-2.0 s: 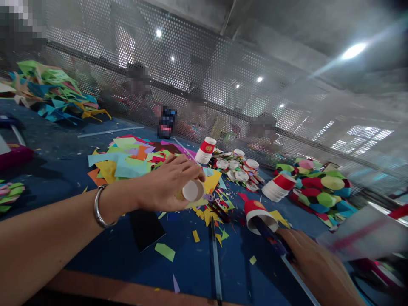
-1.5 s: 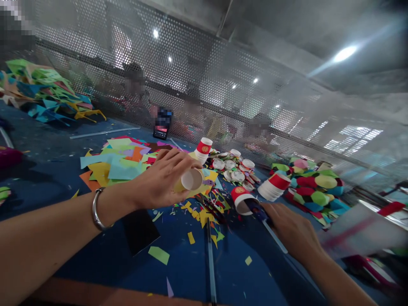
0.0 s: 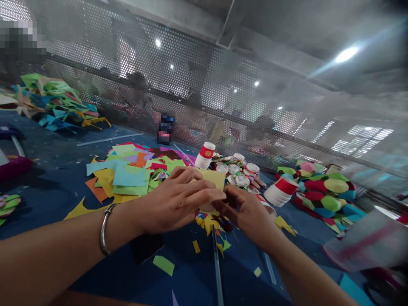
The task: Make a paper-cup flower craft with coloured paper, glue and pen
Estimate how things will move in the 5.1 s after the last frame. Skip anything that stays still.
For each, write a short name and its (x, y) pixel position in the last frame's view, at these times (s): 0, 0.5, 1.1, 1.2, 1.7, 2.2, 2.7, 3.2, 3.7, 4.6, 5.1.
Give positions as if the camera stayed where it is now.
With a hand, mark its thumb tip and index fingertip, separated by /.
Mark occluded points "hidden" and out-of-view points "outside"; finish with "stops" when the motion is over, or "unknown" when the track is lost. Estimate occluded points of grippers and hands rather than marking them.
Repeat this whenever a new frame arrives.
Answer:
white cup base on yellow paper square: (211, 187) (209, 190) (196, 173) (194, 171) (196, 174) (196, 178) (200, 184) (201, 187) (202, 188) stops
small black thread snips: hidden hidden (211, 209) (213, 209) (221, 201) (222, 190) (220, 191) (220, 191) (220, 192) (220, 196) (219, 197)
left hand: (196, 205)/(222, 199) (208, 203)/(206, 190) unknown
right hand: (210, 200)/(222, 208) (215, 199)/(217, 204) (215, 212)/(217, 215) (215, 215)/(216, 216) (223, 198)/(226, 203) (227, 189)/(223, 194) (226, 192)/(223, 200) (225, 192)/(223, 201) (226, 193)/(225, 203) stops

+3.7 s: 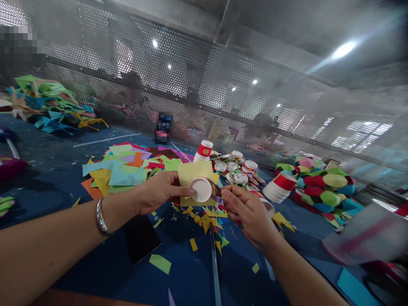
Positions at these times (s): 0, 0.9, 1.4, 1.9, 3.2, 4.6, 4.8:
white cup base on yellow paper square: (198, 185) (197, 188) (198, 188) (198, 190) (198, 189) (194, 213) (196, 216)
left hand: (199, 193)/(200, 184) (198, 195)/(203, 185) (199, 196)/(205, 184) (198, 198)/(204, 185) (198, 195)/(201, 185) (190, 193)/(186, 189) (189, 201)/(190, 185)

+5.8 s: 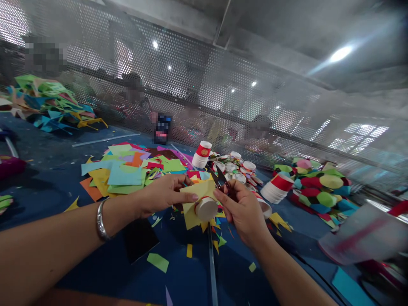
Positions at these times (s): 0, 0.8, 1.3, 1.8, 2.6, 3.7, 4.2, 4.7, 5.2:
white cup base on yellow paper square: (202, 205) (196, 204) (198, 196) (193, 181) (195, 182) (199, 187) (198, 185) (196, 187) (197, 189)
small black thread snips: (220, 180) (219, 183) (222, 183) (218, 185) (212, 188) (213, 192) (212, 188) (211, 192) (211, 194)
left hand: (202, 197)/(199, 192) (205, 200)/(205, 190) (199, 199)/(199, 186) (196, 183)/(188, 170) (198, 185)/(189, 164) (200, 189)/(192, 168) (198, 199)/(191, 181) (195, 199)/(192, 182) (196, 202)/(197, 184)

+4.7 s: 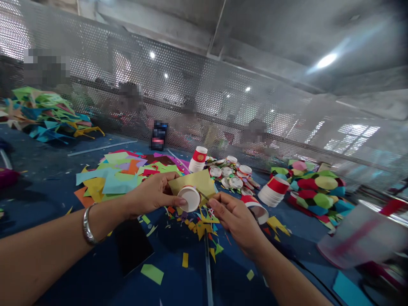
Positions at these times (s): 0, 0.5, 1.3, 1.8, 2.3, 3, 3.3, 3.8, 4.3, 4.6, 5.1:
white cup base on yellow paper square: (191, 193) (191, 196) (192, 197) (192, 199) (191, 199) (191, 201) (190, 201) (190, 200) stops
left hand: (189, 205)/(186, 188) (190, 208)/(191, 190) (189, 209)/(193, 189) (189, 212)/(194, 193) (187, 211)/(187, 194) (187, 210)/(185, 199) (187, 208)/(186, 200) (188, 207)/(192, 198) (185, 205)/(181, 201) stops

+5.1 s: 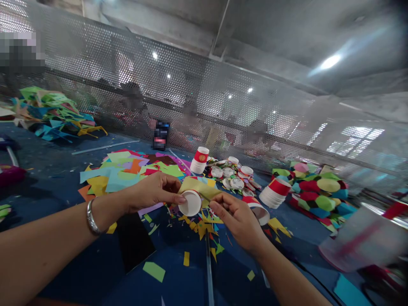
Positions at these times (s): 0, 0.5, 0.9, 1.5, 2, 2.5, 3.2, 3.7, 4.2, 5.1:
left hand: (188, 202)/(180, 201) (190, 204)/(182, 203) (190, 206)/(181, 203) (189, 200)/(185, 199) (189, 194)/(182, 194) (189, 193)/(181, 193) (190, 193)/(181, 192) (193, 202)/(189, 200) (192, 212)/(190, 207) (191, 203)/(185, 195)

